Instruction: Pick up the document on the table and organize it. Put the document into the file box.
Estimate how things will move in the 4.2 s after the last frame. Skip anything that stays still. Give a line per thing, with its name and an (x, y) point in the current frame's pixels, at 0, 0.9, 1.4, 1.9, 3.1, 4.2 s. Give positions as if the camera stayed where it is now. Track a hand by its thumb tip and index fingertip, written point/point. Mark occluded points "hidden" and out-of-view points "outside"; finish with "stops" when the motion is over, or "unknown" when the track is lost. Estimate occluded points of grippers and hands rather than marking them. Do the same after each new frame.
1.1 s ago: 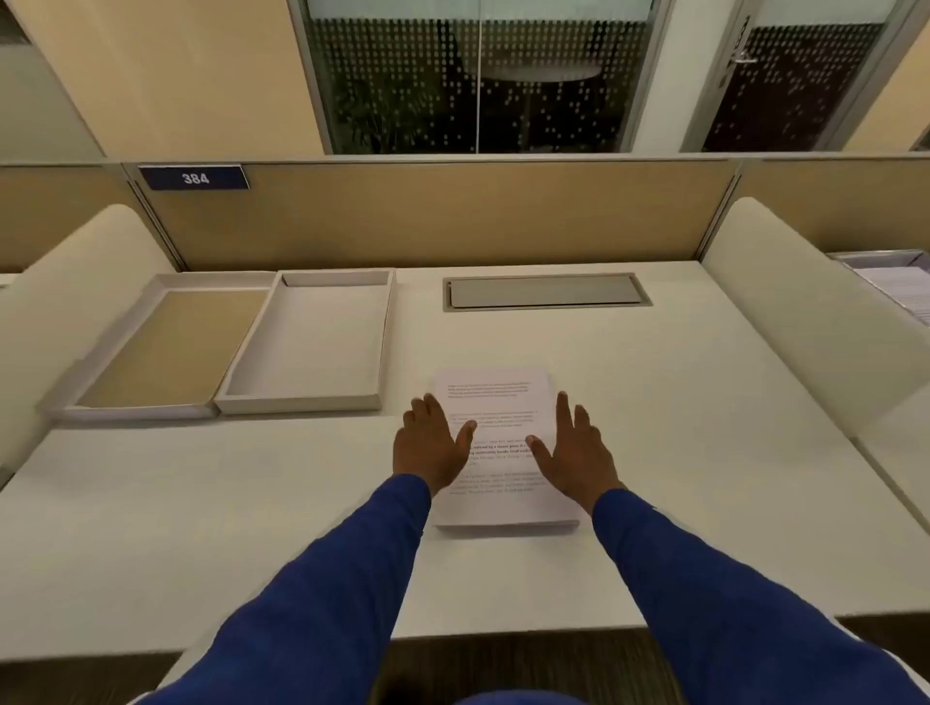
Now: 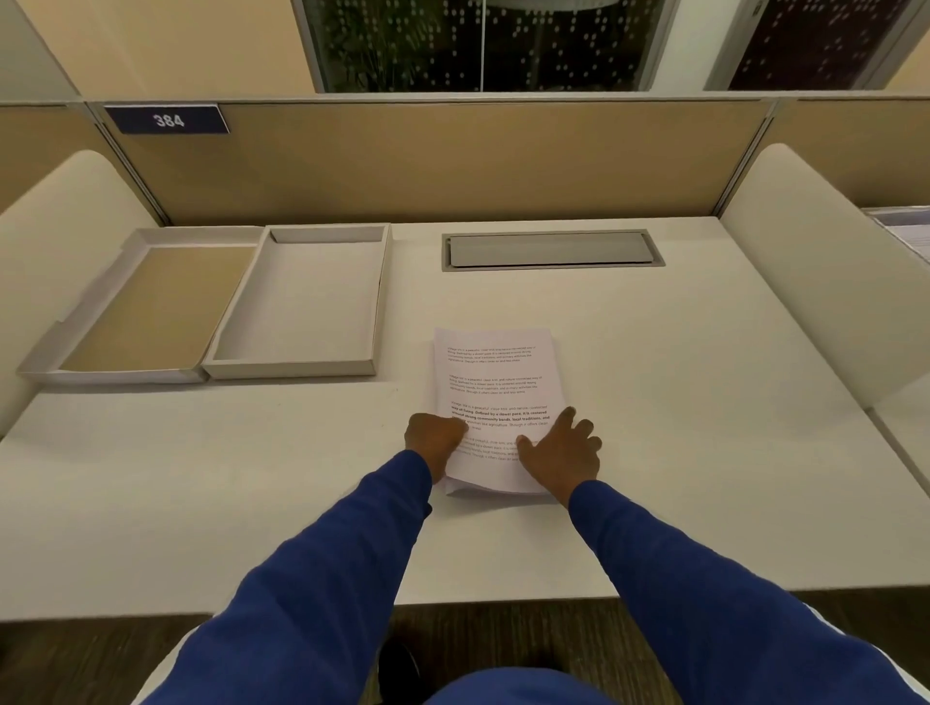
stack of printed white paper: (500, 411) (497, 386) (482, 364) (481, 367) (486, 359) (305, 287)
left hand: (462, 432)/(455, 429) (461, 410)/(462, 390) (436, 401)/(433, 361) (431, 373)/(420, 342) (434, 398)/(429, 374) (270, 303)/(262, 311)
right hand: (520, 436)/(575, 410) (536, 399)/(547, 417) (531, 374)/(535, 348) (528, 377)/(539, 338) (524, 395)/(533, 366) (336, 286)/(349, 289)

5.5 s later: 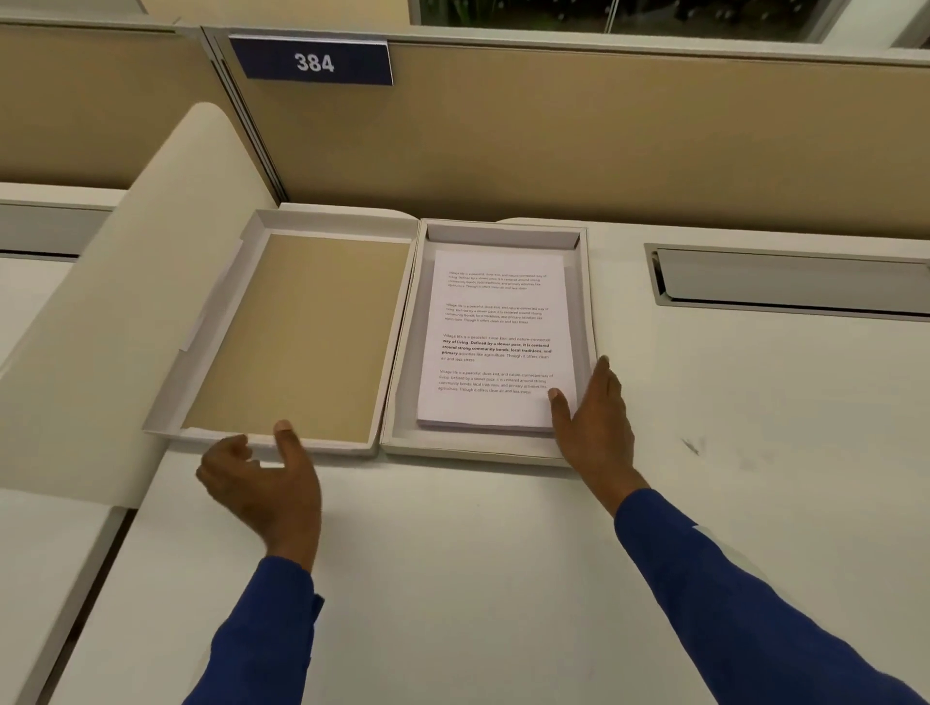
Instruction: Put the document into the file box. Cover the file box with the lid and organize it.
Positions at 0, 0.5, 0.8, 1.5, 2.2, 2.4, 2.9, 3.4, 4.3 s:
green and white file box lid: (295, 334) (295, 326) (258, 272) (495, 311) (501, 314) (505, 319) (499, 329) (496, 322) (493, 318)
left hand: (285, 423)/(250, 437) (292, 431)/(264, 432) (294, 398)/(241, 389) (449, 434)/(473, 399) (408, 397)/(397, 398) (420, 399)/(401, 400) (405, 420)/(387, 416) (465, 438)/(392, 373) (451, 416)/(388, 360)
right hand: (553, 391)/(606, 358) (565, 394)/(598, 358) (564, 394)/(597, 358) (631, 357)/(599, 373) (605, 392)/(597, 389) (596, 407)/(605, 397) (578, 438)/(605, 418) (567, 417)/(612, 386) (530, 327)/(569, 281)

